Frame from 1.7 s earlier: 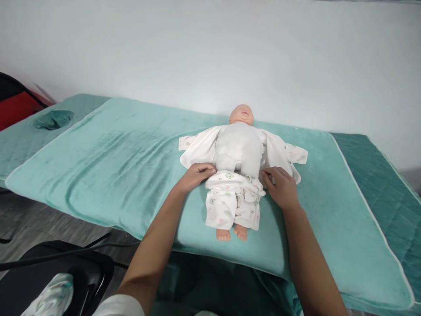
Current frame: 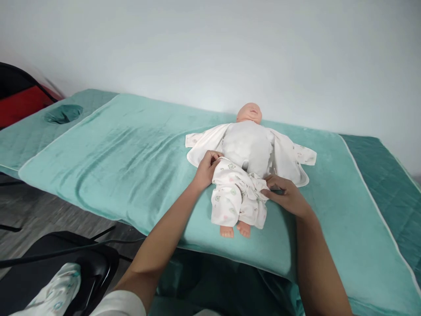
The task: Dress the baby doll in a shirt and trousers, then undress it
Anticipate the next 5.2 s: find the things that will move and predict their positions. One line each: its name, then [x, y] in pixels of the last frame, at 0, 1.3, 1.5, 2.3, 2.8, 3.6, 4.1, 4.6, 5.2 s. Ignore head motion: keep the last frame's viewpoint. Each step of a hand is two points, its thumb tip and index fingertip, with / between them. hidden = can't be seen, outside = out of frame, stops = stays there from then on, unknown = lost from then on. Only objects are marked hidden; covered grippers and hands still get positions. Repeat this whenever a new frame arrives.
white patterned baby trousers: [239, 191] [240, 193] [240, 193] [243, 184] stops
left hand: [221, 158]/[217, 160] [245, 166]/[240, 166] [248, 169]/[244, 169] [247, 147]/[243, 150] [227, 133]/[224, 137] [228, 146]/[224, 151] [225, 158]/[224, 154] [226, 159]/[226, 153] [230, 154]/[226, 152]
right hand: [262, 191]/[268, 193] [260, 178]/[259, 172] [258, 178]/[257, 171] [267, 161]/[273, 171] [266, 160]/[270, 168] [266, 158]/[268, 161] [264, 163]/[265, 159] [262, 162]/[265, 159] [258, 159]/[265, 159]

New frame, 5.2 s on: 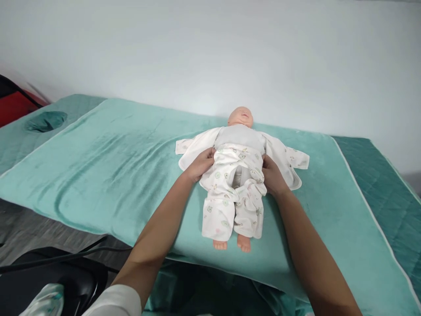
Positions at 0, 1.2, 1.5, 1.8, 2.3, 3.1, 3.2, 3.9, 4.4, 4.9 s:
left hand: [222, 161]/[218, 158] [221, 165]/[219, 161] [221, 164]/[221, 163] [223, 163]/[226, 159] [224, 160]/[227, 155] [215, 160]/[217, 156] [214, 158]/[216, 153] [223, 156]/[222, 155] [221, 153]/[221, 153] [222, 152]/[219, 153]
right hand: [251, 166]/[258, 165] [252, 176]/[251, 182] [253, 175]/[251, 180] [251, 173]/[251, 170] [251, 167]/[259, 164] [261, 161]/[261, 159] [259, 162]/[260, 159] [253, 164]/[256, 166] [255, 163]/[264, 170] [255, 159]/[259, 164]

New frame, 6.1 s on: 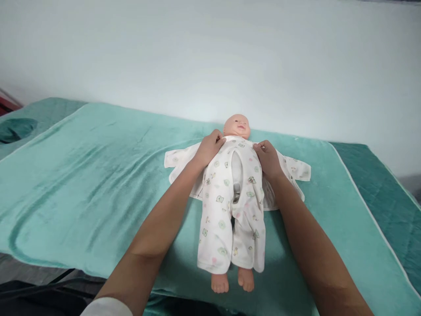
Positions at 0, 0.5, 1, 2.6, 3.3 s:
left hand: [224, 140]/[221, 142] [222, 135]/[221, 137] [222, 146]/[229, 142] [220, 169]/[220, 163] [219, 169]/[224, 165]
right hand: [254, 145]/[258, 151] [256, 143]/[260, 148] [254, 156]/[247, 147] [257, 171]/[254, 173] [257, 176]/[260, 176]

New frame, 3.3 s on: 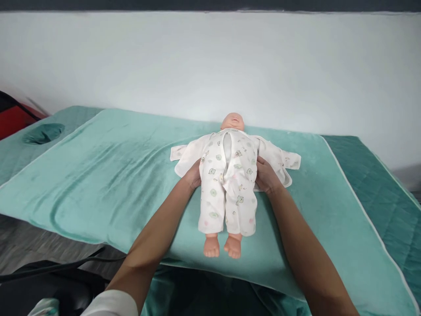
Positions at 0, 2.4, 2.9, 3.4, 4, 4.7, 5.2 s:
white patterned baby trousers: [228, 181] [229, 187] [228, 186] [227, 187] [227, 188] [228, 186] [224, 192]
right hand: [247, 162]/[250, 162] [245, 150]/[242, 154] [243, 155]/[243, 156] [258, 146]/[256, 146] [242, 141]/[247, 145] [246, 143]/[240, 140] [232, 225]/[229, 214]

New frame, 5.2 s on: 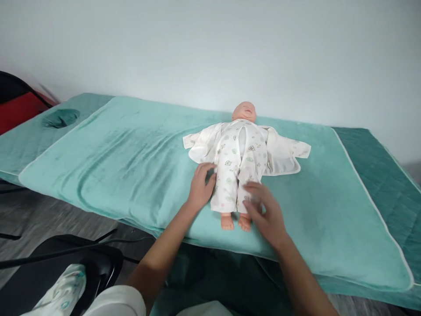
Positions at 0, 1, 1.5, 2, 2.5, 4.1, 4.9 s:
white patterned baby trousers: [239, 170] [236, 175] [238, 174] [241, 177] [240, 180] [236, 175] [236, 175]
left hand: [214, 174]/[217, 167] [211, 217]/[212, 217] [224, 212]/[228, 211] [247, 216]/[250, 214] [234, 230]/[243, 229] unknown
right hand: [247, 199]/[244, 189] [230, 222]/[225, 225] [260, 219]/[257, 207] [263, 220]/[260, 220] [260, 237]/[258, 236] [255, 180]/[252, 177] [290, 165]/[293, 163]

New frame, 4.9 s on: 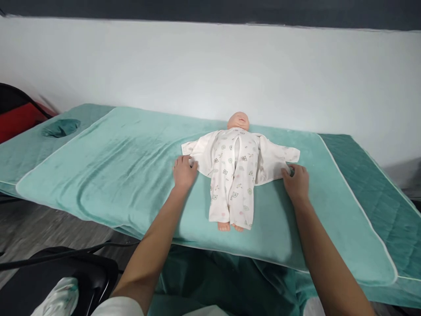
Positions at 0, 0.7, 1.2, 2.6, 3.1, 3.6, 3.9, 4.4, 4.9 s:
left hand: [196, 163]/[193, 160] [196, 153]/[194, 159] [219, 147]/[222, 149] [238, 125]/[237, 128] [236, 131]/[235, 126] [234, 132]/[236, 131] [233, 132]/[237, 131] [230, 134]/[236, 133] [236, 140]/[237, 139]
right hand: [281, 169]/[284, 167] [240, 168]/[244, 170] [241, 132]/[247, 136] [238, 130]/[238, 130] [234, 135]/[237, 131] [237, 135]/[238, 131] [240, 133]/[239, 134] [242, 134]/[239, 134] [239, 143]/[243, 145]

